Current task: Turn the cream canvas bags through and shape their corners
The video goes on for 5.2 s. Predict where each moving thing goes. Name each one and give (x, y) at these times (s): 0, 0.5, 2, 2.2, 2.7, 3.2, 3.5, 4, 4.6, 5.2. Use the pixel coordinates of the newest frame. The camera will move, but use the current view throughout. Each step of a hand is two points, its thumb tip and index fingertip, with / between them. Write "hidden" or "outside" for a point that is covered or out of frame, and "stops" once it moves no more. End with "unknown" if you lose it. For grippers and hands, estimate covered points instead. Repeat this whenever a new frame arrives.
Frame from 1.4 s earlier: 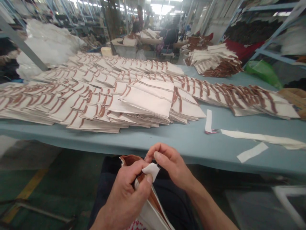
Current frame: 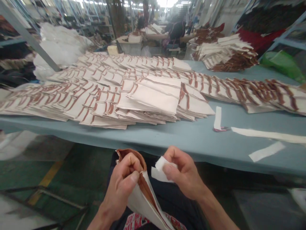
cream canvas bag with brown lining: (142, 195) (137, 190) (143, 177) (142, 175) (140, 178) (139, 180) (140, 180) (140, 183) (141, 182) (141, 177)
white fabric strip: (161, 170) (156, 179) (155, 176) (149, 175) (149, 169) (146, 172) stops
left hand: (140, 170)/(136, 177) (136, 173)/(134, 185) (144, 161)/(148, 173) (144, 159)/(148, 170) (141, 161)/(141, 174) (140, 163)/(138, 175) (140, 164)/(139, 174) (140, 165)/(136, 176) (139, 170)/(142, 172) (140, 169)/(144, 169)
right hand: (160, 166)/(169, 170) (156, 170)/(157, 180) (151, 170)/(163, 182) (148, 172)/(156, 183) (148, 162)/(153, 170) (145, 164)/(150, 173) (144, 164)/(150, 173) (143, 166)/(149, 173) (143, 165)/(149, 172) (142, 164)/(148, 169)

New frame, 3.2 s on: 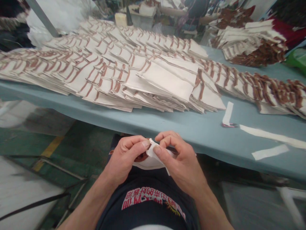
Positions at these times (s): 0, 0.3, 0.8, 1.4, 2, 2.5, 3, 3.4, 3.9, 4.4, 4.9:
cream canvas bag with brown lining: (149, 161) (149, 161) (149, 163) (149, 163) (149, 159) (140, 156) (138, 176) (148, 180) (151, 175) (154, 176) (150, 180)
white fabric strip: (156, 153) (155, 152) (154, 152) (156, 153) (154, 152) (158, 165) (152, 173) (155, 183) (149, 176) (147, 183) (147, 182)
left hand: (151, 144)/(146, 156) (150, 145)/(148, 155) (151, 146)/(144, 157) (149, 151)/(151, 153) (148, 150)/(152, 151) (145, 154)/(151, 158) (143, 152)/(150, 157) (141, 162)/(151, 170) (138, 153)/(149, 157) (140, 157)/(157, 159) (138, 157)/(150, 154)
right hand: (155, 146)/(161, 155) (154, 146)/(160, 156) (153, 148)/(159, 156) (152, 147)/(158, 154) (151, 146)/(157, 151) (146, 145)/(154, 151) (152, 140)/(158, 144) (149, 162)/(147, 151) (154, 153)/(162, 159) (155, 157)/(159, 162) (162, 158)/(160, 167)

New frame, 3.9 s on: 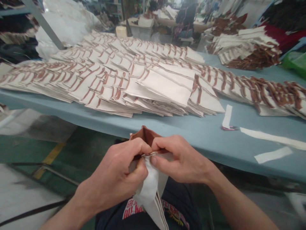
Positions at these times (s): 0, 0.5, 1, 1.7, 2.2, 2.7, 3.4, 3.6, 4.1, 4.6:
cream canvas bag with brown lining: (151, 180) (154, 182) (150, 185) (150, 184) (150, 189) (148, 194) (134, 187) (143, 186) (139, 176) (141, 164)
white fabric strip: (149, 181) (147, 189) (147, 188) (150, 187) (152, 200) (151, 214) (141, 194) (144, 191) (149, 174) (156, 169)
left hand: (138, 159)/(149, 163) (140, 163)/(156, 164) (138, 162)/(149, 160) (150, 161)/(146, 169) (151, 171)/(136, 182) (155, 183)/(138, 190) (141, 157)/(134, 167) (144, 150)/(127, 163) (145, 146)/(130, 163) (142, 143)/(131, 158)
right hand: (153, 158)/(161, 164) (154, 162)/(158, 167) (161, 164)/(160, 172) (164, 160)/(159, 169) (156, 167)/(157, 178) (153, 173)/(169, 183) (150, 152)/(157, 163) (145, 148)/(153, 156) (152, 155)/(157, 161) (153, 156)/(159, 160)

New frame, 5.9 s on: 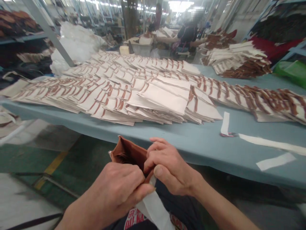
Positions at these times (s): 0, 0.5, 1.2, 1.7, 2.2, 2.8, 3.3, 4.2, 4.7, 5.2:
cream canvas bag with brown lining: (141, 179) (141, 177) (139, 182) (137, 179) (149, 180) (149, 177) (146, 174) (156, 190) (164, 193) (162, 188)
white fabric strip: (157, 210) (151, 207) (153, 199) (143, 211) hidden hidden (180, 192) hidden hidden hidden
left hand: (152, 181)/(136, 195) (149, 182)/(130, 192) (143, 171)/(134, 183) (145, 189)/(133, 199) (180, 213)/(163, 229) (198, 219)/(185, 228) (148, 143)/(160, 138) (142, 163)/(148, 163) (158, 168)/(161, 170) (160, 163)/(158, 169)
right hand: (153, 174)/(145, 177) (138, 181)/(157, 186) (148, 182)/(147, 183) (148, 191)/(152, 196) (161, 154)/(153, 163) (146, 178)/(155, 181) (164, 166)/(165, 164) (166, 167)/(171, 169) (167, 167)/(173, 167) (165, 165)/(169, 163)

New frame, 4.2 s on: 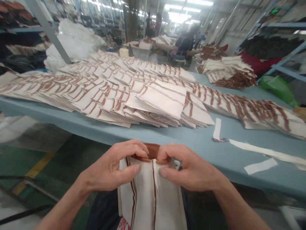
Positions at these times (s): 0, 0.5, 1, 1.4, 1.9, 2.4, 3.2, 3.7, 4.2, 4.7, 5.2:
cream canvas bag with brown lining: (152, 192) (160, 195) (158, 191) (153, 185) (152, 187) (152, 193) (156, 193) (149, 195) (151, 190) (154, 186) (165, 188)
left hand: (138, 165)/(145, 165) (155, 169)/(157, 172) (157, 164)/(154, 171) (149, 162)/(150, 171) (153, 164)/(149, 176) (152, 167)/(149, 177) (148, 167)/(143, 173) (144, 164)/(141, 174) (148, 159)/(150, 164) (150, 158)/(156, 165) (157, 169)/(165, 169)
right hand: (162, 169)/(167, 171) (163, 169)/(169, 169) (161, 167)/(165, 165) (158, 161)/(157, 170) (165, 162)/(161, 173) (164, 165)/(164, 171) (160, 169)/(159, 170) (150, 170)/(156, 173) (154, 161)/(158, 167) (161, 164)/(165, 169) (166, 172)/(166, 173)

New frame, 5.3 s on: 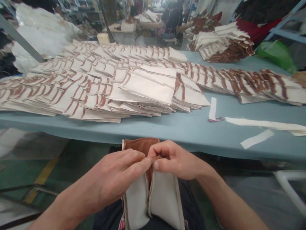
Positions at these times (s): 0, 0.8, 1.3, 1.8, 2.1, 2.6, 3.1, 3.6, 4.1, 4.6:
cream canvas bag with brown lining: (151, 187) (142, 189) (134, 181) (131, 189) (129, 192) (127, 199) (130, 195) (129, 193) (132, 189) (132, 189)
left hand: (141, 171)/(152, 166) (132, 171)/(139, 176) (130, 172)/(122, 182) (136, 171)/(126, 180) (132, 173)/(125, 178) (129, 181)/(127, 183) (140, 171)/(129, 178) (129, 174)/(125, 178) (139, 169)/(132, 175) (135, 170)/(128, 180)
right hand: (153, 169)/(153, 168) (154, 173)/(147, 182) (148, 173)/(145, 182) (146, 168)/(141, 177) (145, 171)/(141, 181) (136, 178)/(144, 184) (134, 170)/(143, 177) (135, 175)/(142, 178) (138, 165)/(150, 168) (137, 170)/(152, 181)

